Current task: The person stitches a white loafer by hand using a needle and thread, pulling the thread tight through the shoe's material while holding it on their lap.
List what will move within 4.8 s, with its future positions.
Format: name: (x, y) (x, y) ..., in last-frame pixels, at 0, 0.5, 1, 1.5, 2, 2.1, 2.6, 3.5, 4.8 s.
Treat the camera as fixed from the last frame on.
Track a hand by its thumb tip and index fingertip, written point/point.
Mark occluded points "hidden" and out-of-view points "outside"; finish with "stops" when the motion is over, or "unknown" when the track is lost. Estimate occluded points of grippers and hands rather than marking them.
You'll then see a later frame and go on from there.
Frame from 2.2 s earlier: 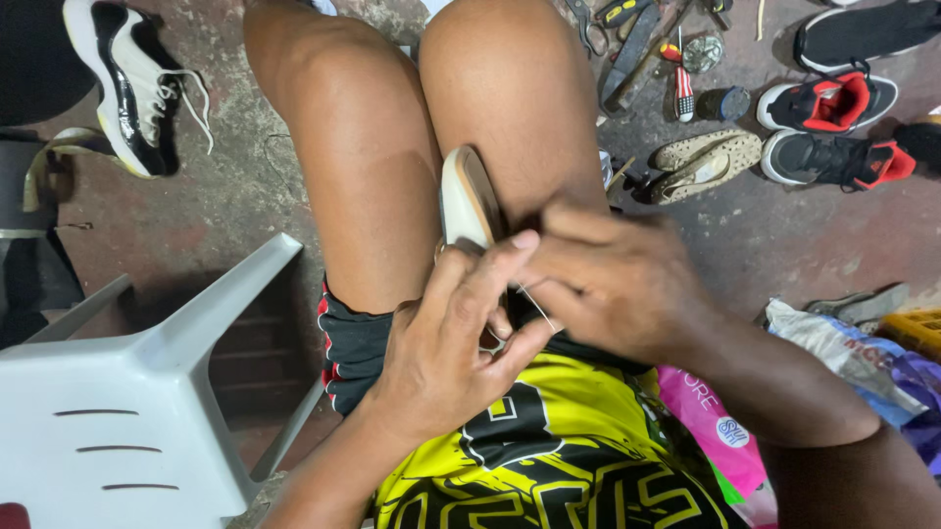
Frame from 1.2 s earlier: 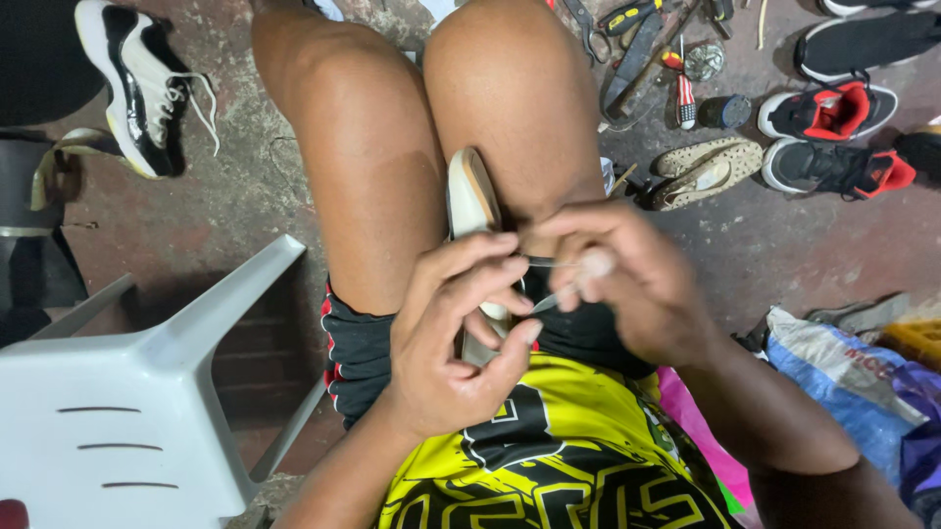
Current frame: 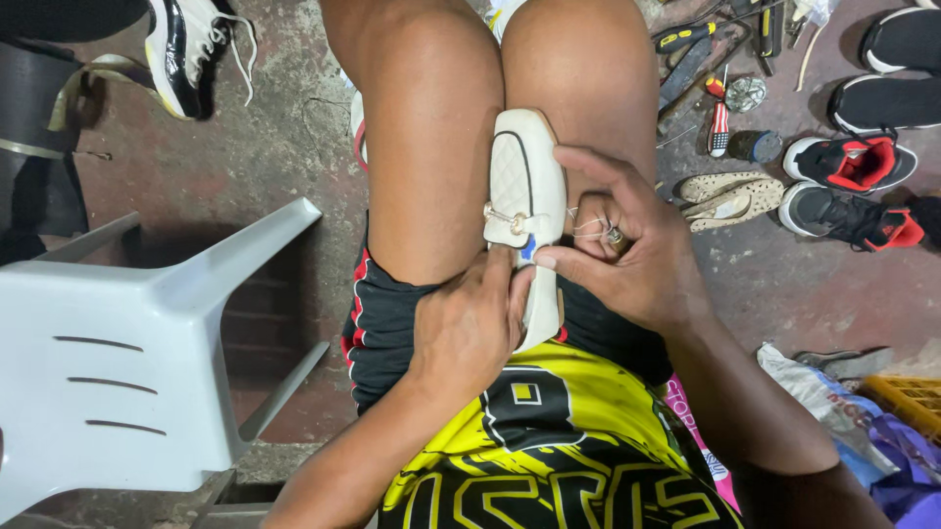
white loafer: (529, 228) (530, 232) (524, 236) (506, 242) (520, 244) (518, 242) (521, 246) (512, 262) (528, 273)
wooden-handled stitching awl: (613, 235) (617, 237) (604, 242) (575, 241) (589, 260) (600, 266) (599, 245) (597, 203) (564, 274)
white thread: (588, 228) (589, 226) (576, 242) (415, 275) (399, 243) (402, 235) (474, 271) (545, 256) (428, 248)
left hand: (529, 275)/(509, 253) (495, 262)/(501, 231) (496, 270)/(495, 271) (311, 294)/(306, 338) (487, 266)/(458, 274) (485, 264)/(456, 295) (453, 284)/(444, 288) (493, 294)/(466, 323) (506, 325)/(514, 270)
right hand: (544, 258)/(564, 156) (549, 264)/(572, 146) (534, 266)/(550, 156) (509, 269)/(523, 174) (537, 297)/(576, 162) (558, 316)/(593, 180) (563, 272)/(571, 242) (554, 194)/(565, 219) (596, 293)/(572, 256)

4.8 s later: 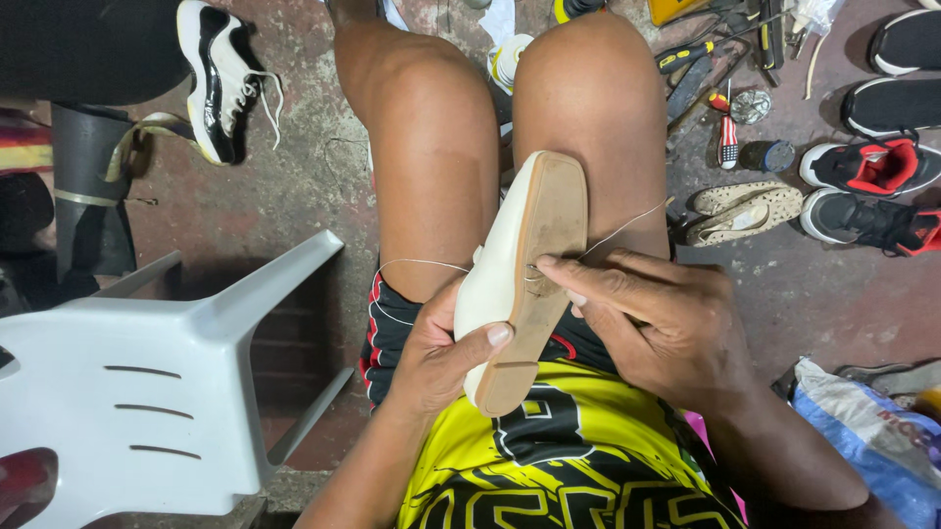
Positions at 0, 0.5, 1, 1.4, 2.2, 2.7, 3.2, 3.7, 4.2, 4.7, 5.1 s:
white loafer: (522, 279) (508, 254) (510, 249) (505, 245) (567, 266) (602, 272) (600, 267) (560, 272) (559, 267) (543, 270) (533, 279)
wooden-handled stitching awl: (547, 275) (549, 243) (549, 238) (522, 229) (677, 266) (714, 279) (716, 278) (618, 275) (615, 269) hidden hidden
white thread: (426, 263) (426, 263) (426, 263) (426, 263) (426, 263) (428, 263) (505, 312) hidden hidden hidden (609, 242)
left hand: (502, 330)/(510, 278) (517, 306)/(511, 271) (516, 300)/(516, 278) (512, 294)/(511, 276) (517, 375)/(535, 348) (542, 308)/(541, 243) (464, 299)/(477, 305) (544, 289)/(555, 267) (549, 288)/(563, 267) (532, 289)/(535, 279) (516, 301)/(526, 287)
right hand: (581, 292)/(552, 257) (589, 264)/(556, 232) (575, 235)/(547, 223) (527, 226)/(527, 218) (637, 266)/(628, 258) (678, 281)/(670, 272) (677, 275)/(661, 264) (652, 289)/(627, 268) (649, 287)/(624, 265) (595, 271)/(646, 254) (658, 226)/(712, 225)

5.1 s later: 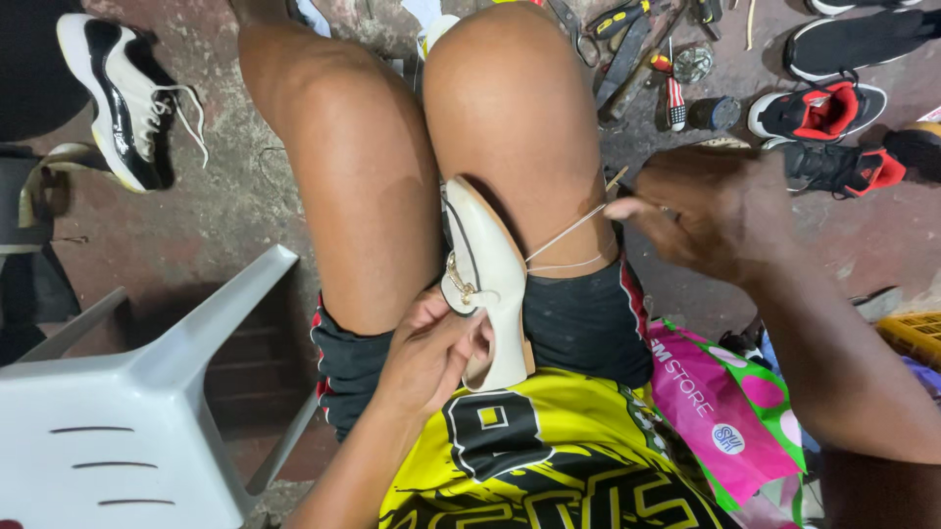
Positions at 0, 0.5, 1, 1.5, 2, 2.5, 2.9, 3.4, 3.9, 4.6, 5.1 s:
white loafer: (490, 284) (463, 240) (460, 276) (455, 282) (464, 278) (453, 288) (460, 279) (482, 255) (461, 262) (446, 268) (453, 265)
wooden-handled stitching awl: hidden hidden (575, 278) (598, 284) (595, 274) (591, 264) (588, 256) (578, 251) (569, 247) (502, 257) (538, 265)
white thread: (563, 235) (549, 240) (522, 275) (511, 279) (506, 251) (506, 248) (529, 254) (554, 222) (535, 246) (396, 324) (509, 228)
left hand: (473, 309)/(483, 294) (524, 302)/(514, 264) (485, 312)/(497, 260) (480, 290)/(467, 205) (528, 325)/(478, 215) (519, 323)/(448, 207) (431, 339)/(426, 318) (479, 302)/(456, 287) (415, 302)/(393, 341) (307, 355)/(298, 376) (434, 296)/(421, 322)
right hand: (607, 217)/(662, 210) (588, 253)/(637, 252) (553, 298)/(559, 280) (554, 301)/(558, 287) (585, 200)/(588, 190) (709, 183)/(697, 160) (581, 237)/(544, 203) (585, 226)/(568, 176) (521, 293)/(534, 183) (444, 292)/(452, 207) (499, 303)/(518, 175)

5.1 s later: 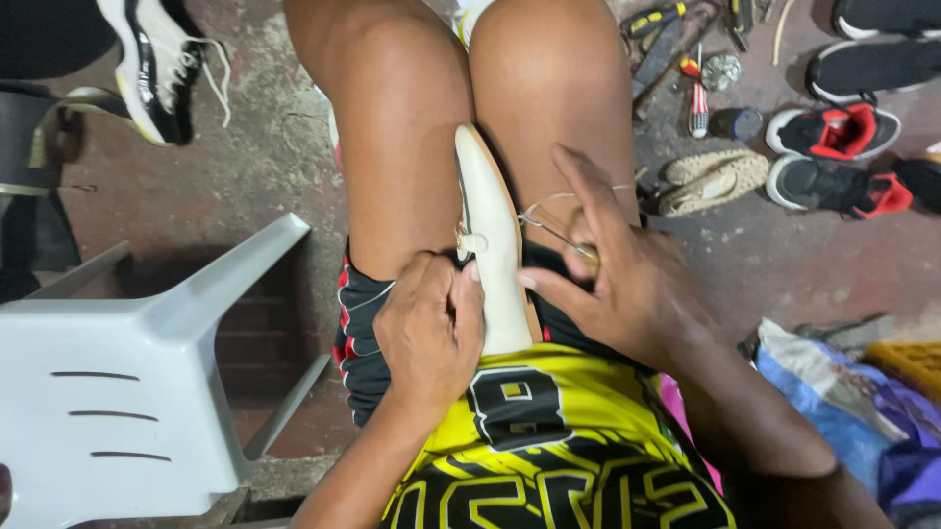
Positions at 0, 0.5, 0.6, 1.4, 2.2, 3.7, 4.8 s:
white loafer: (493, 244) (486, 252) (480, 254) (481, 259) (501, 232) (508, 266) (519, 268)
wooden-handled stitching awl: (579, 251) (540, 226) (534, 226) (578, 184) (592, 211) (560, 246) (571, 248)
white thread: (544, 216) (516, 244) (501, 247) (509, 259) (407, 295) stops
left hand: (472, 272)/(455, 297) (443, 285)/(424, 328) (443, 291)/(424, 319) (467, 288)/(458, 291) (535, 322)/(500, 251) (492, 356)/(516, 292) (514, 344)/(517, 289)
right hand: (535, 286)/(570, 160) (521, 258)/(536, 227) (533, 250)/(547, 237) (549, 194)/(553, 221) (591, 158)/(560, 181) (604, 272)/(569, 238) (576, 250)/(576, 238)

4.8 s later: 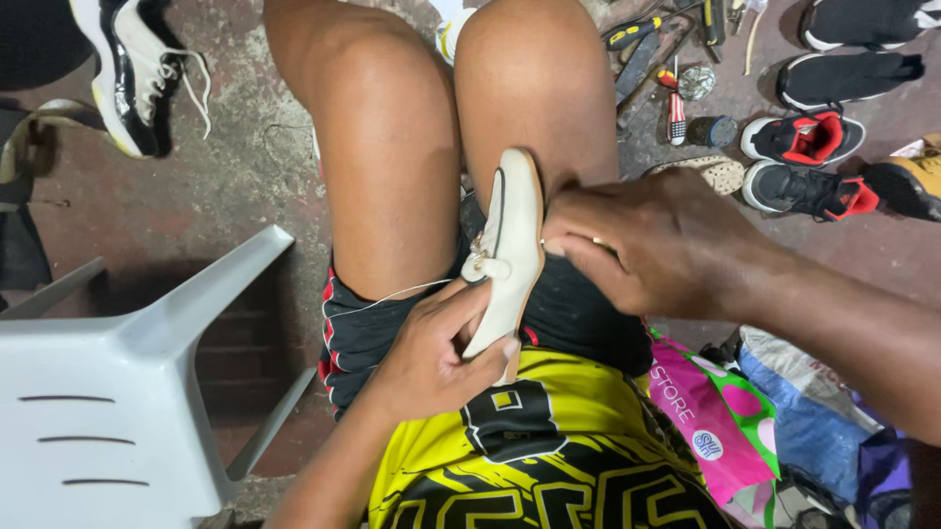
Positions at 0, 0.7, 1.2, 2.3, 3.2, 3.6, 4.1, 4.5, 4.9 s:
white loafer: (507, 264) (557, 280) (541, 280) (519, 273) (511, 272) (504, 204) (502, 190) (496, 220) (502, 211)
wooden-handled stitching awl: (559, 242) (616, 278) (654, 301) (580, 267) hidden hidden (579, 292) (683, 268) hidden
white thread: (397, 294) (493, 305) (382, 364) (645, 217) (591, 239) (556, 234) (552, 231) (586, 281) (550, 256)
left hand: (504, 342)/(505, 286) (496, 322)/(481, 292) (499, 297)/(514, 307) (508, 289)/(518, 268) (482, 298)/(501, 280) (547, 284)/(541, 248) (541, 251)/(548, 229) (547, 287)/(573, 200) (572, 312)/(560, 191)
right hand: (564, 244)/(563, 232) (642, 291)/(621, 279) (621, 294)/(599, 274) (604, 288)/(591, 261) (626, 220)/(697, 215) (592, 263)/(640, 249) (552, 308)/(563, 243) (620, 294)/(620, 290) (609, 203)/(613, 197)

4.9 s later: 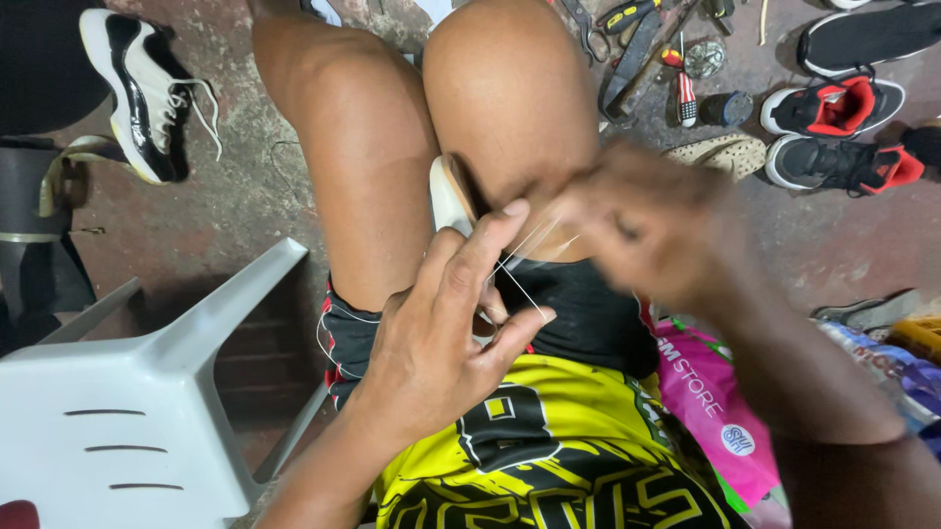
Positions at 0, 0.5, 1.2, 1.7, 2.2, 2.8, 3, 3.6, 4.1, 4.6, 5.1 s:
white loafer: (459, 228) (454, 251) (469, 255) (460, 263) (458, 261) (476, 248) (471, 256) (457, 266) (455, 271) (467, 283) (463, 254)
wooden-handled stitching awl: hidden hidden (594, 238) (522, 242) (517, 243) (541, 238) (535, 252) (561, 234) (584, 218) (515, 204) (527, 157)
white thread: (522, 264) (517, 235) (534, 220) (378, 315) (380, 305) (396, 288) (523, 216) (478, 235) (498, 233) (484, 255) (373, 301)
left hand: (544, 321)/(507, 206) (535, 306)/(478, 187) (448, 311)/(420, 297) (320, 341)/(313, 384) (455, 376)/(465, 353) (441, 368)/(438, 325) (401, 333)/(391, 283) (428, 297)/(419, 327) (428, 314)/(416, 297) (453, 310)/(434, 340) (507, 353)/(455, 283)
right hand: (583, 205)/(586, 199) (759, 164)/(743, 164) (566, 266)/(564, 190) (458, 282)/(468, 191) (460, 277)/(464, 186) (482, 273)/(485, 178) (476, 284)/(485, 180) (482, 287)/(488, 201) (534, 219)/(543, 227) (483, 216)/(496, 242) (500, 171)/(504, 199)

